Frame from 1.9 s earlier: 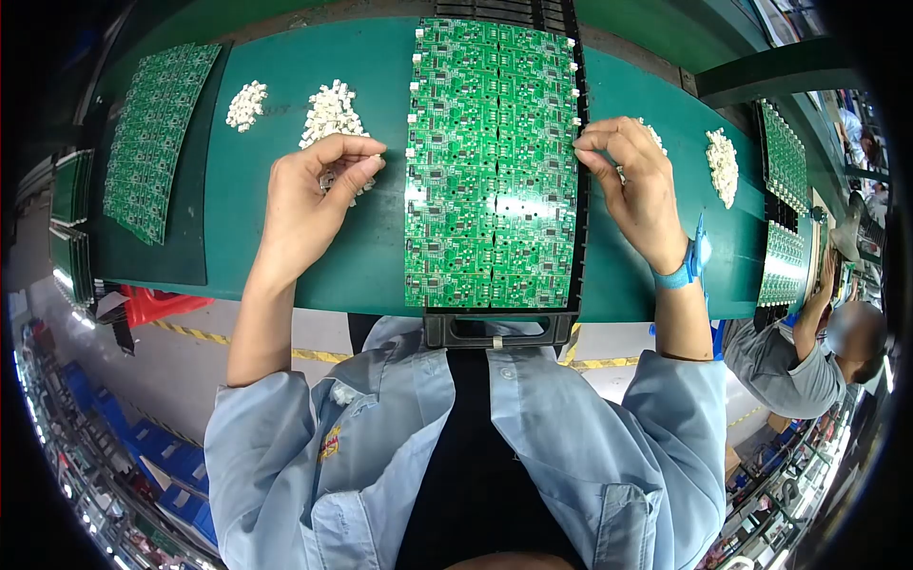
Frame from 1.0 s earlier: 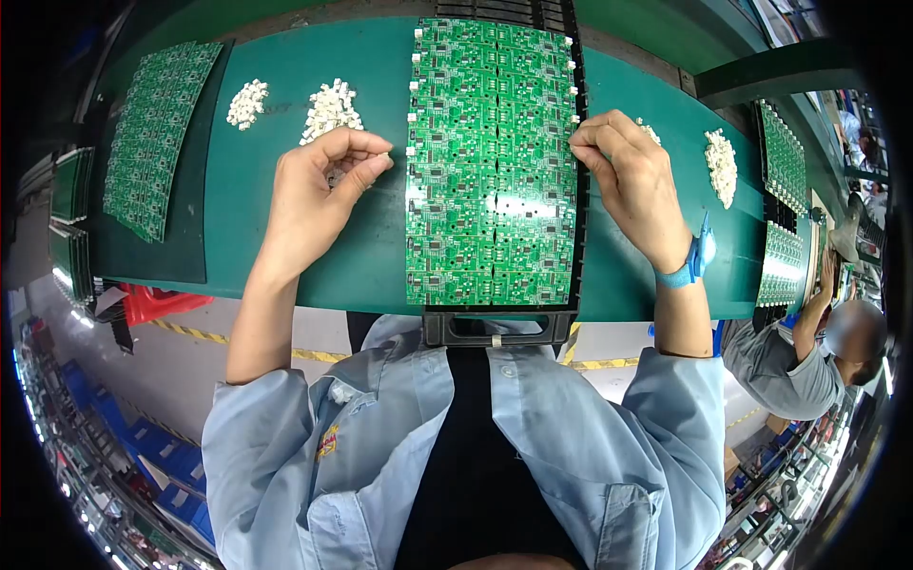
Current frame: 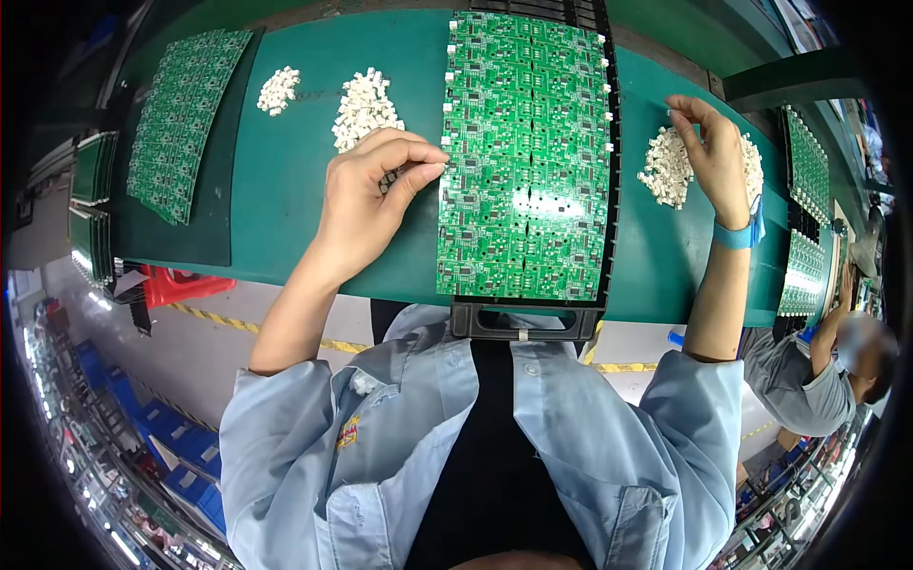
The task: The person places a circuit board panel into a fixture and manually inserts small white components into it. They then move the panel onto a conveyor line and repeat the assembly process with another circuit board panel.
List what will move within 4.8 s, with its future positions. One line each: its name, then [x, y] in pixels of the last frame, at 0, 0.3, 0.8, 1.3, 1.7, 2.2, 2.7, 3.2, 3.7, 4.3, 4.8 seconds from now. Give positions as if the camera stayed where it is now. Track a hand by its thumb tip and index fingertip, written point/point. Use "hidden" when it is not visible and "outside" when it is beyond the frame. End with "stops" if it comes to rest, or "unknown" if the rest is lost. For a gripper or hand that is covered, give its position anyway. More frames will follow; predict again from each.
small white connector: [669, 111] [668, 117] [665, 126] [637, 160] [628, 171] hidden hidden hidden hidden hidden hidden
small white connector: hidden hidden hidden hidden hidden [405, 140] [411, 151] [435, 173] [436, 195] [430, 189] [428, 191]
small white connector: hidden hidden hidden hidden hidden hidden hidden [649, 156] [639, 170] [634, 174] [607, 173]
left hand: [433, 170]/[439, 163] [437, 181]/[444, 170] [434, 183]/[438, 172] [409, 178]/[411, 169] [409, 174]/[408, 166] [398, 152]/[408, 145] [405, 153]/[418, 137] [424, 180]/[434, 166] [423, 204]/[428, 192] stops
right hand: [677, 115]/[673, 105] [674, 121]/[667, 111] [670, 132]/[663, 118] [648, 160]/[637, 157] [638, 168]/[630, 162] [662, 174]/[661, 165] [656, 172]/[654, 163] [653, 167]/[646, 161] [643, 172]/[635, 166] [642, 183]/[636, 179] [623, 186]/[615, 175]

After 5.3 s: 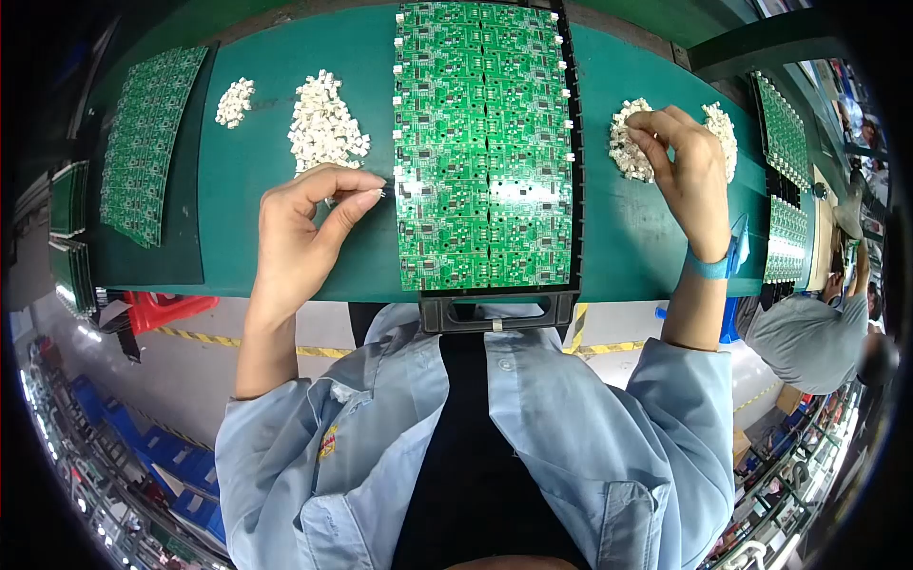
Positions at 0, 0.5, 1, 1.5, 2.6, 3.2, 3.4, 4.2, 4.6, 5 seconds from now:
small white connector: [384, 191] [398, 208] [403, 198] [404, 199] [400, 207] stops
small white connector: hidden hidden hidden [617, 142] [592, 177] [569, 189] stops
small white connector: hidden hidden hidden hidden hidden hidden [360, 136] [385, 196] [402, 229] [405, 241]
left hand: [373, 200]/[376, 187] [380, 222]/[384, 212] [386, 217]/[390, 203] [390, 221]/[397, 206] [356, 154]/[358, 147] [351, 151]/[352, 136] [353, 145]/[355, 132] [375, 207]/[384, 192] [388, 243]/[393, 227] [392, 252]/[396, 242]
right hand: [640, 139]/[636, 132] [626, 156]/[627, 152] [629, 145]/[629, 138] [622, 152]/[619, 146] [597, 192]/[592, 183] [578, 194]/[574, 190] [578, 198]/[573, 191] [621, 163]/[618, 152] [631, 164]/[626, 152] [637, 159]/[635, 151]

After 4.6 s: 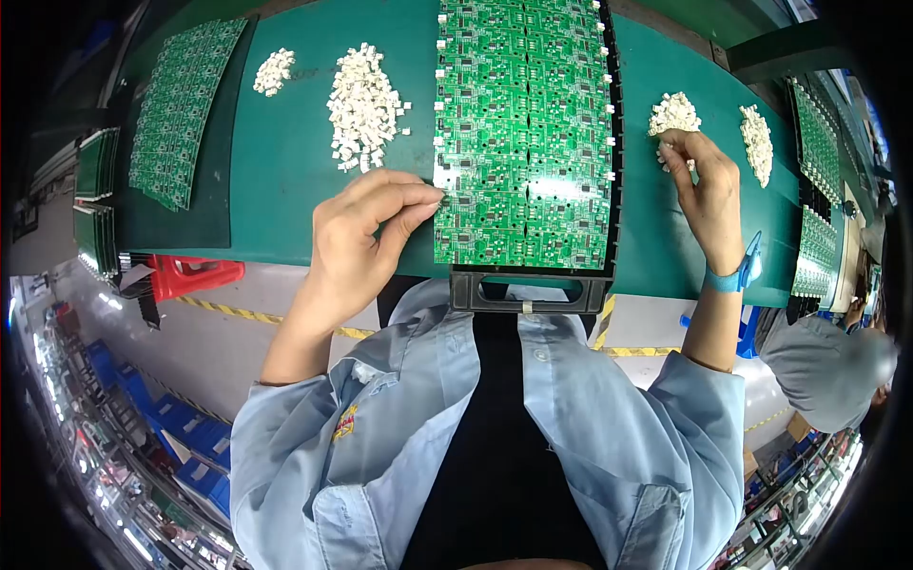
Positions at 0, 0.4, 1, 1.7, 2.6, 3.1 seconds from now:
small white connector: [439, 199] [441, 213] stops
small white connector: hidden hidden hidden [668, 138] [640, 203] [610, 213]
small white connector: hidden hidden hidden [397, 118] [410, 174] [407, 188]
left hand: [424, 213]/[431, 196] [427, 222]/[432, 212] [401, 138]/[405, 128] [385, 132]/[390, 114] [403, 179]/[407, 167] [405, 195]/[405, 181]
right hand: [670, 156]/[666, 143] [677, 151]/[674, 142] [686, 142]/[680, 136] [676, 142]/[666, 135] [640, 209]/[635, 197] [620, 220]/[617, 208]

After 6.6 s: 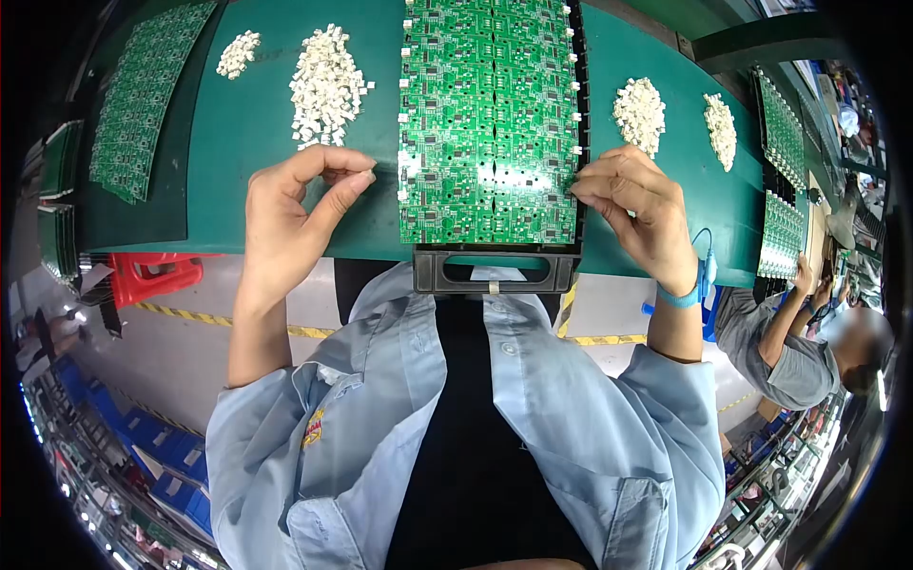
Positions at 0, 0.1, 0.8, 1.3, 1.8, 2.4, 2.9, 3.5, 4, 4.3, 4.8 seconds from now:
small white connector: [371, 172] [371, 172] [380, 201] [377, 199] [367, 199] [376, 203] [394, 221] [407, 231] stops
small white connector: hidden hidden hidden hidden hidden hidden hidden hidden [636, 117] [623, 147] [626, 172]
left hand: [363, 184]/[364, 169] [360, 186]/[363, 168] [372, 210]/[373, 197] [371, 209]/[372, 196] [362, 208]/[366, 195] [368, 212]/[371, 198] [389, 227]/[392, 215] [397, 240]/[401, 228] [411, 248]/[399, 211] [406, 246]/[393, 212] [398, 242]/[400, 231]
right hand: [590, 202]/[580, 192] [590, 201]/[580, 189] [590, 196]/[594, 182] [591, 188]/[594, 185] [589, 185]/[593, 183] [605, 173]/[605, 170] [627, 123]/[627, 119] [627, 121]/[631, 118] [636, 124]/[639, 122] [624, 157]/[622, 142] [623, 181]/[619, 164]

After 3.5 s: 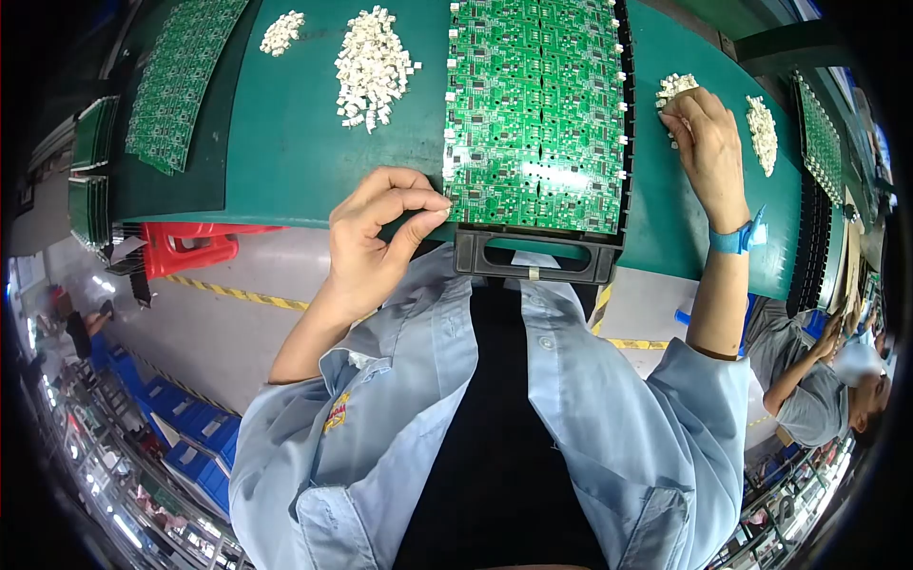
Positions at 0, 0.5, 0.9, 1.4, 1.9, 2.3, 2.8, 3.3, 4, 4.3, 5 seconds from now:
green circuit board panel: [536, 88] [536, 88] [536, 88] [536, 88] [536, 88] [536, 88] [536, 88] [536, 88] [514, 95] [509, 92] [676, 114]
small white connector: hidden [680, 112] [668, 141] [669, 167] [643, 196] [617, 211] [611, 213] [611, 211] [608, 213] [608, 213] hidden
left hand: [439, 218]/[444, 206] [452, 227]/[443, 188] [447, 225]/[436, 189] [440, 220]/[443, 209] unknown
right hand: [672, 116]/[675, 113] [680, 119]/[684, 117] [668, 151]/[667, 136] [667, 175]/[664, 158] [643, 206]/[641, 191] [624, 218]/[626, 207] [625, 220]/[625, 214] [626, 217]/[622, 206] [699, 233]/[703, 223] [698, 233]/[702, 222] [744, 253]/[742, 260]

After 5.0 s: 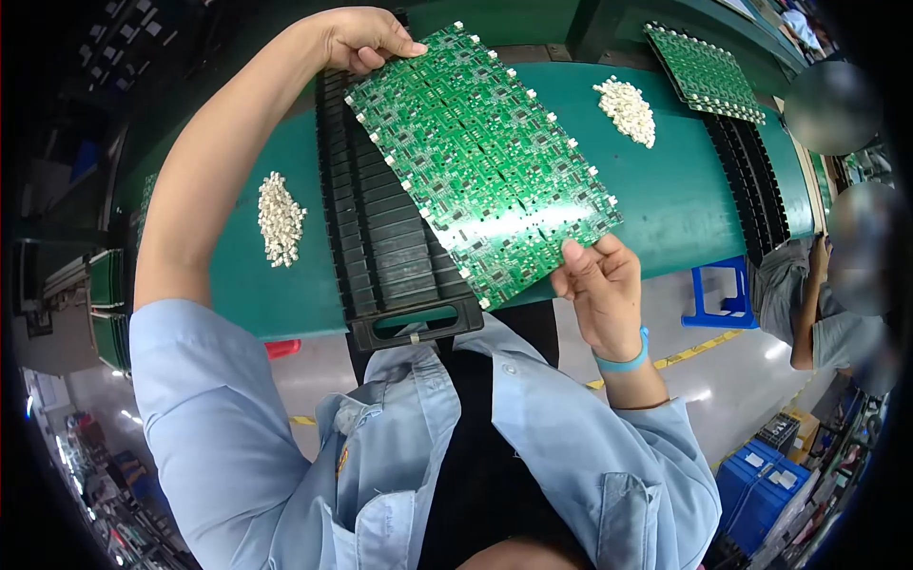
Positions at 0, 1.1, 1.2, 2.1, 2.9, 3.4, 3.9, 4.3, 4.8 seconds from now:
green circuit board panel: [482, 160] [735, 168] [734, 167] [746, 160] stops
left hand: [429, 53]/[400, 57] [705, 155]/[701, 163] [701, 155]/[698, 162] [708, 167]/[705, 182] [306, 256]/[327, 253] [320, 256]/[334, 256] unknown
right hand: [570, 249]/[578, 256] [782, 155]/[781, 164] [780, 151]/[779, 162] [837, 332]/[847, 319] [577, 220]/[595, 214] [716, 169]/[720, 168] [714, 168]/[719, 155] [732, 144]/[727, 117] [658, 166]/[654, 144]

